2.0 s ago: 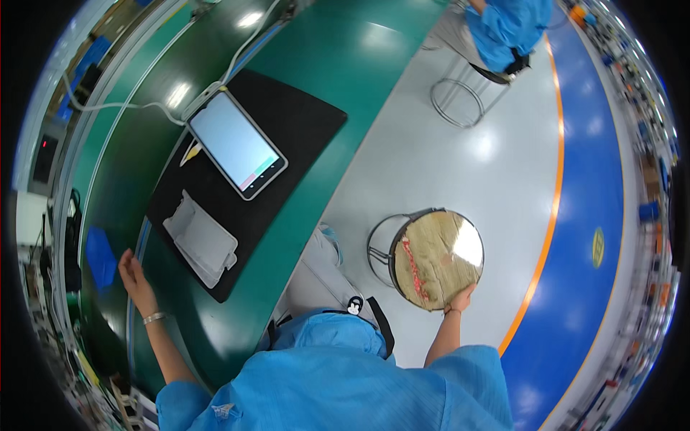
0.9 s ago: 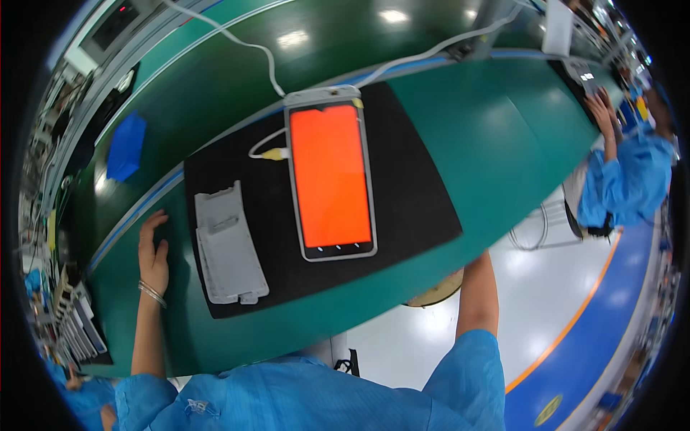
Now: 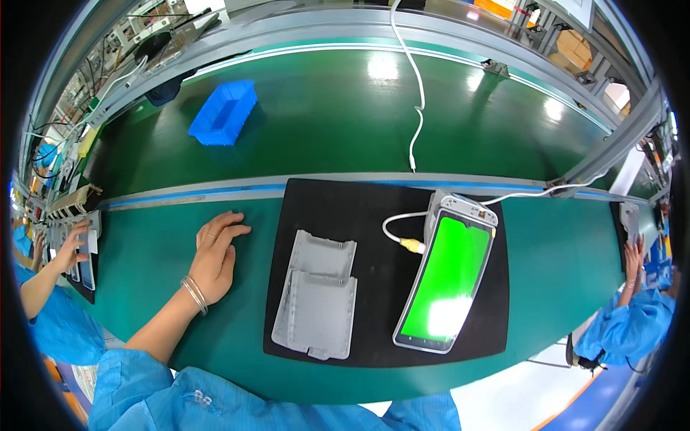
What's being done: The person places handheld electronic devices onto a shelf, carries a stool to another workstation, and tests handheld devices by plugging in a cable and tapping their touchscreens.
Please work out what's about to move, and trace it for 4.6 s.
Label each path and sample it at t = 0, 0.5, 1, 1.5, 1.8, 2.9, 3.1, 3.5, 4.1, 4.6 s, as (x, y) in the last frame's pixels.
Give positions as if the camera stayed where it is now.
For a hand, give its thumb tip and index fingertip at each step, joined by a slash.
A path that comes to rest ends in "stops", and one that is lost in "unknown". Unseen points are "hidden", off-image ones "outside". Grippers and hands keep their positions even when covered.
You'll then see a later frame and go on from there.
left hand: (224, 253)/(245, 231) (252, 296)/(272, 276) (254, 308)/(274, 289) (260, 215)/(266, 194) (256, 187)/(260, 175) (259, 197)/(264, 189) (260, 197)/(265, 189) (259, 199)/(265, 191) (288, 212)/(294, 199) (333, 243)/(340, 222)
right hand: (408, 275)/(408, 277) (417, 339)/(416, 342) (371, 375)/(368, 378) (461, 356)/(456, 353) (531, 313)/(537, 303) (521, 309)/(522, 303) (521, 309)/(522, 303) (522, 311)/(521, 306) (533, 313)/(535, 303) (501, 309)/(522, 261)

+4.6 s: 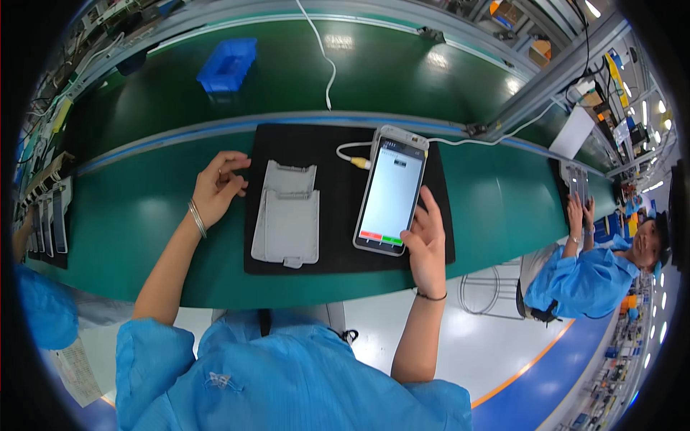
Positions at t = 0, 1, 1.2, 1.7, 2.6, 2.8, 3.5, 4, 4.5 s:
left hand: (236, 176)/(242, 157) (235, 173)/(243, 159) (236, 173)/(243, 160) (229, 183)/(237, 171) unknown
right hand: (402, 235)/(422, 188) (398, 243)/(422, 191) (398, 243)/(422, 191) (395, 233)/(414, 190) (409, 218)/(419, 200) (411, 217)/(419, 200) (416, 214)/(426, 196) (413, 212)/(427, 191) (397, 202)/(422, 170)

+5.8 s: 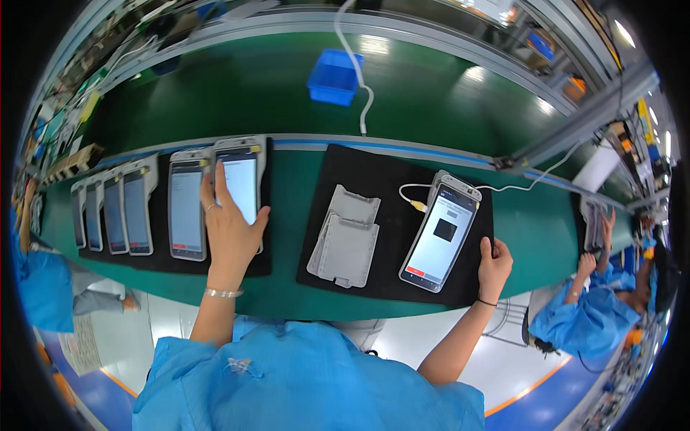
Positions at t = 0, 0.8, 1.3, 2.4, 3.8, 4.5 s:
white handheld terminal: (440, 233) (446, 232) (449, 234) (493, 240) (545, 251) (545, 251)
white cable with yellow-tagged plug: (512, 187) (513, 191) (490, 187) (487, 150) (493, 152) (483, 156)
black mat: (396, 230) (396, 230) (396, 230) (452, 236) (520, 251) (520, 251)
stacked grey plastic covers: (345, 238) (345, 238) (345, 238) (425, 249) (500, 271) (500, 271)
black mat: (183, 264) (183, 264) (183, 264) (183, 264) (197, 219) (329, 265)
white handheld terminal: (240, 185) (240, 185) (240, 185) (240, 185) hidden (421, 234)
white handheld terminal: (188, 207) (188, 207) (188, 207) (188, 207) (280, 194) (375, 247)
white handheld terminal: (137, 209) (137, 209) (137, 209) (137, 209) (233, 205) (278, 209)
left hand: (259, 210)/(221, 163) (427, 213)/(422, 212) (400, 151)/(398, 148) (418, 96)/(425, 85) (324, 308)/(322, 299) (371, 190)/(378, 176)
right hand: (484, 239)/(491, 242) (461, 233)/(477, 211) (464, 235)/(477, 216) (378, 236)/(373, 218) (317, 207)/(316, 209) (447, 250)/(474, 233)

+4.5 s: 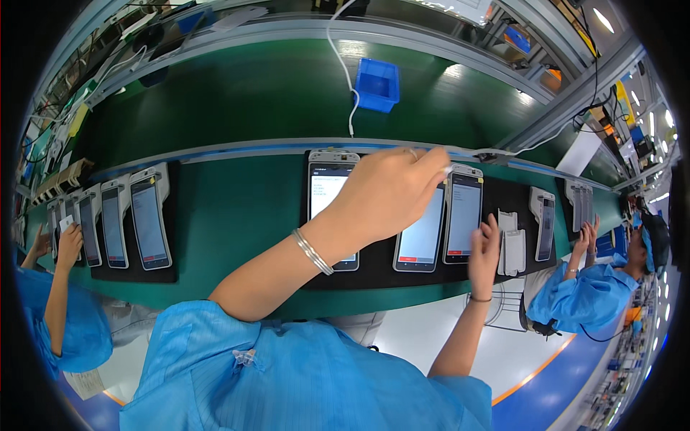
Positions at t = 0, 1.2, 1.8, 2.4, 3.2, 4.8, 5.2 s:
white cable with yellow-tagged plug: (496, 152) (475, 157) (476, 158) (476, 158) (480, 158) (467, 151) (468, 151)
black mat: (379, 253) (367, 205) stops
left hand: (439, 179)/(445, 169) (454, 205)/(447, 205) (446, 208)/(446, 201) (444, 207)/(445, 201) (445, 209)/(445, 198) (443, 213)/(438, 209) (444, 214)/(437, 210)
right hand: (468, 232)/(487, 217) (449, 249)/(485, 230) (466, 252)/(488, 233) (469, 260)/(486, 234) (443, 257)/(481, 234) (456, 255)/(481, 236) (469, 255)/(486, 237)

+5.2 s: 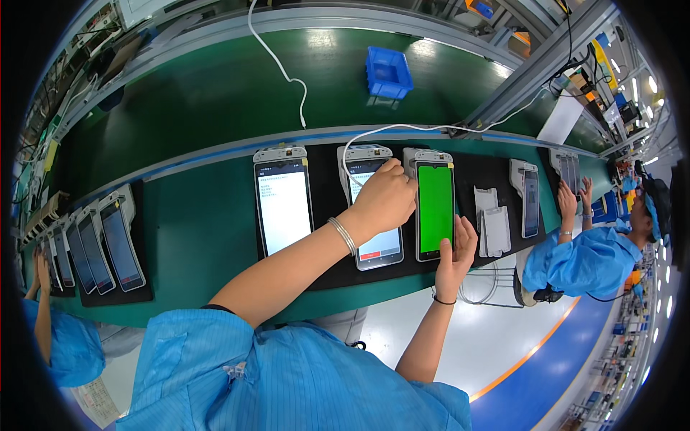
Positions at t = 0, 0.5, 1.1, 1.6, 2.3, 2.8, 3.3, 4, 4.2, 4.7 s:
white cable with yellow-tagged plug: (431, 128) (431, 127) (430, 128) (427, 128) (431, 128) (447, 141) (419, 136) stops
left hand: (411, 198)/(404, 195) (412, 199)/(404, 195) (413, 198)/(404, 195) (412, 197)/(404, 194) (411, 197)/(404, 194) (422, 180)/(419, 170) (343, 193)/(340, 192) (351, 196)/(346, 192) (351, 195)/(347, 191) (344, 197)/(342, 194)
right hand: (445, 239)/(462, 219) (449, 242)/(465, 219) (450, 245)/(466, 218) (451, 247)/(469, 217) (424, 246)/(461, 214) (416, 241)/(460, 213) (360, 249)/(407, 205) (362, 247)/(409, 208) (362, 247)/(409, 208) (361, 249)/(400, 210)

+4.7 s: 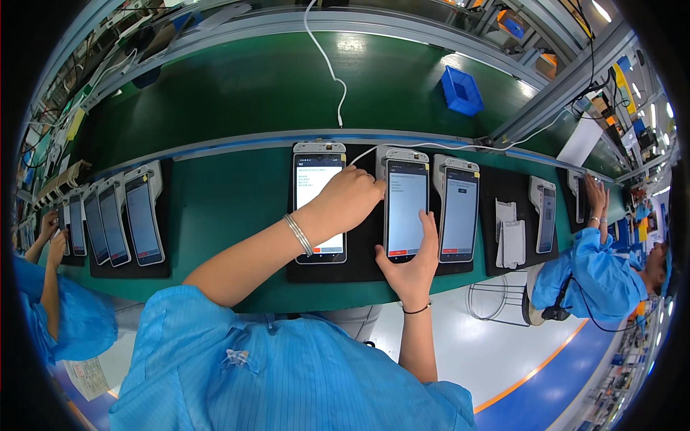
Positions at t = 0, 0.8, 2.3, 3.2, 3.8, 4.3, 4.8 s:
right hand: (385, 248)/(426, 213) (418, 247)/(436, 219) (418, 253)/(430, 222) (420, 254)/(430, 221) (457, 243)/(465, 225) (448, 215)/(468, 191) (440, 222)/(467, 198)

